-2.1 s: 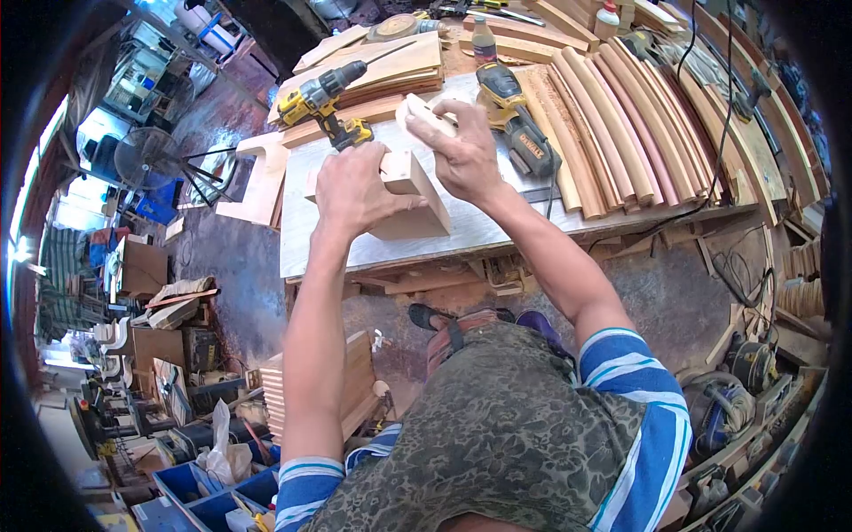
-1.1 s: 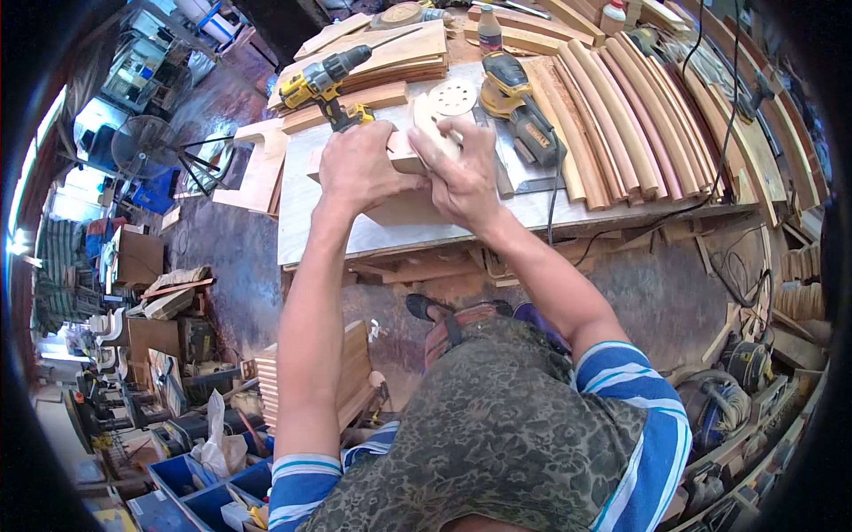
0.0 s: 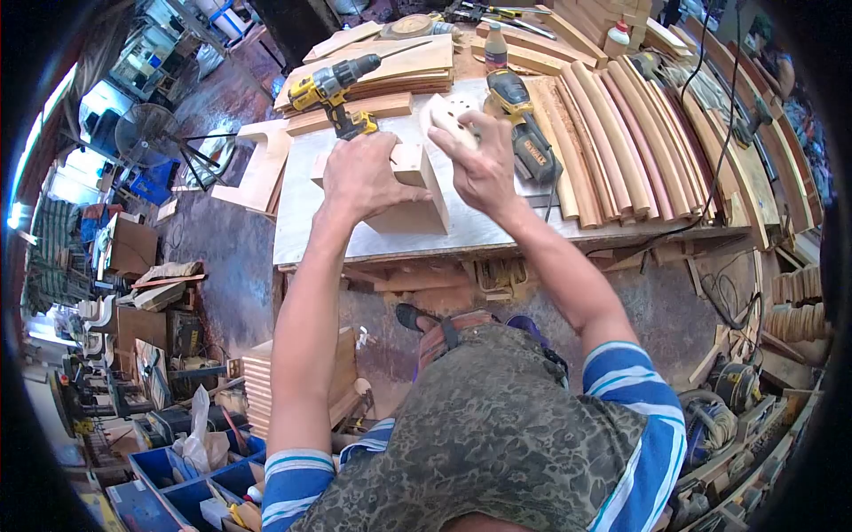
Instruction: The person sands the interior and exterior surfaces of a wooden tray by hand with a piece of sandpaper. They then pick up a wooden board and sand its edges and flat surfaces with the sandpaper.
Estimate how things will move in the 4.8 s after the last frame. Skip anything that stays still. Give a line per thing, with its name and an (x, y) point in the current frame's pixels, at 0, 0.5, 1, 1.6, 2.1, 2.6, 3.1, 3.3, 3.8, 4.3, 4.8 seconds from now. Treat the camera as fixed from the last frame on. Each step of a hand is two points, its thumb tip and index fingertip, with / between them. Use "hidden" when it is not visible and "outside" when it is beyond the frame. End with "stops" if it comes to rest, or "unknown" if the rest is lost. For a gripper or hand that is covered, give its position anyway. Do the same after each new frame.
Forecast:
wooden tray: (397, 188) (396, 190) (394, 188) (395, 186) (392, 187) (393, 186) (393, 187) (392, 190) (397, 194) (370, 244) (351, 251)
folded sandpaper disc: (450, 124) (433, 138) (435, 126) (425, 121) (428, 119) (427, 128) (427, 125) (423, 132) (443, 114) (474, 220) (466, 239)
left hand: (426, 196)/(387, 160) (422, 194)/(386, 161) (426, 192)/(389, 158) (428, 179)/(395, 141) (428, 174)/(399, 138) (427, 173)/(394, 138) (426, 177)/(396, 137) (422, 182)/(394, 145) (427, 198)/(389, 162) (371, 250)/(346, 246) (303, 242)/(299, 261)
right hand: (454, 152)/(432, 133) (434, 176)/(417, 148) (434, 171)/(418, 147) (436, 152)/(412, 134) (434, 153)/(409, 133) (443, 155)/(418, 138) (451, 149)/(417, 130) (452, 152)/(410, 139) (459, 139)/(429, 118) (494, 235)/(479, 214) (484, 250)/(477, 228)

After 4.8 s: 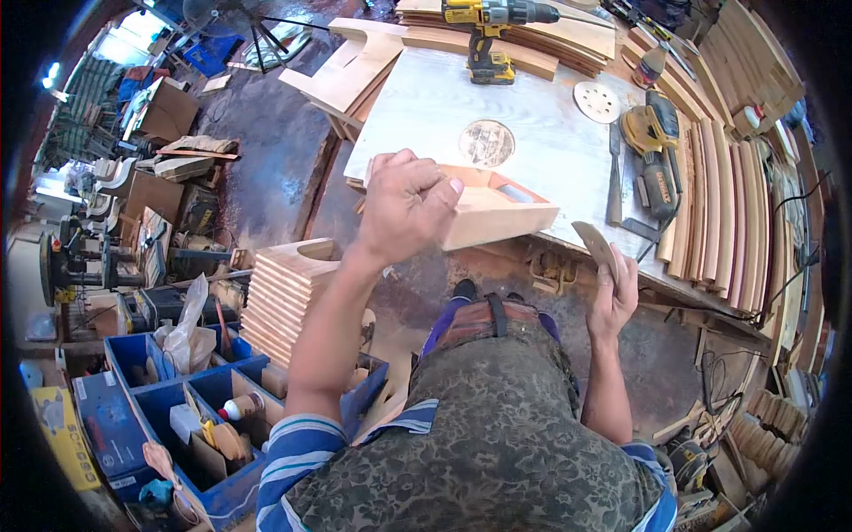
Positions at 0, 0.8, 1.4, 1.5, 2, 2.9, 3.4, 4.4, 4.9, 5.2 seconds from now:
wooden tray: (477, 207) (479, 198) (494, 214) (497, 204) (476, 170) (490, 172) (490, 172) (492, 175) (483, 157) (487, 152)
folded sandpaper disc: (595, 247) (494, 215) (607, 226) (629, 239) (620, 233) (644, 212) (587, 290) (619, 202) (577, 164) (582, 156)
left hand: (456, 187)/(432, 205) (472, 199)/(455, 214) (408, 174)/(412, 200) (405, 150)/(414, 180) (400, 111)/(415, 131) (631, 217)/(621, 211) (572, 283)/(566, 277) (557, 205)/(565, 142) (553, 193)/(536, 145) (553, 186)/(536, 137)
right hand: (606, 267)/(611, 244) (495, 255)/(470, 221) (596, 254)/(603, 223) (622, 260)/(635, 236) (625, 240)/(626, 229) (700, 258)/(718, 224) (594, 295)/(625, 251) (621, 227)/(627, 194) (579, 188)/(583, 148) (581, 179)/(582, 141)

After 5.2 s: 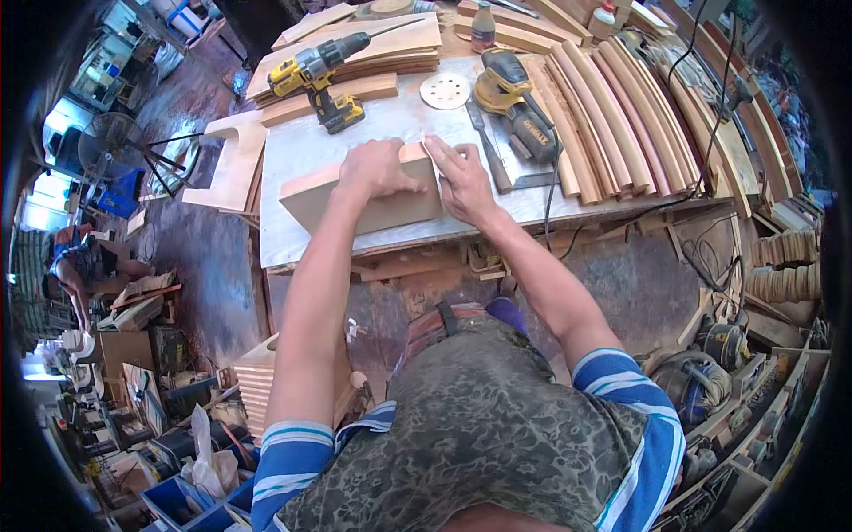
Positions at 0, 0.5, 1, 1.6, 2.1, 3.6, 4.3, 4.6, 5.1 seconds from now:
folded sandpaper disc: (433, 152) (430, 141) (431, 156) (433, 155) (424, 145) (433, 143) (432, 140) (429, 140) (438, 134)
right hand: (445, 171)/(424, 139) (440, 161)/(420, 129) (441, 170)/(421, 140) (441, 169)/(424, 143) (442, 160)/(416, 137) (428, 154)/(435, 149) (428, 149)/(435, 147) (425, 145)/(436, 146) (433, 146)/(436, 151)

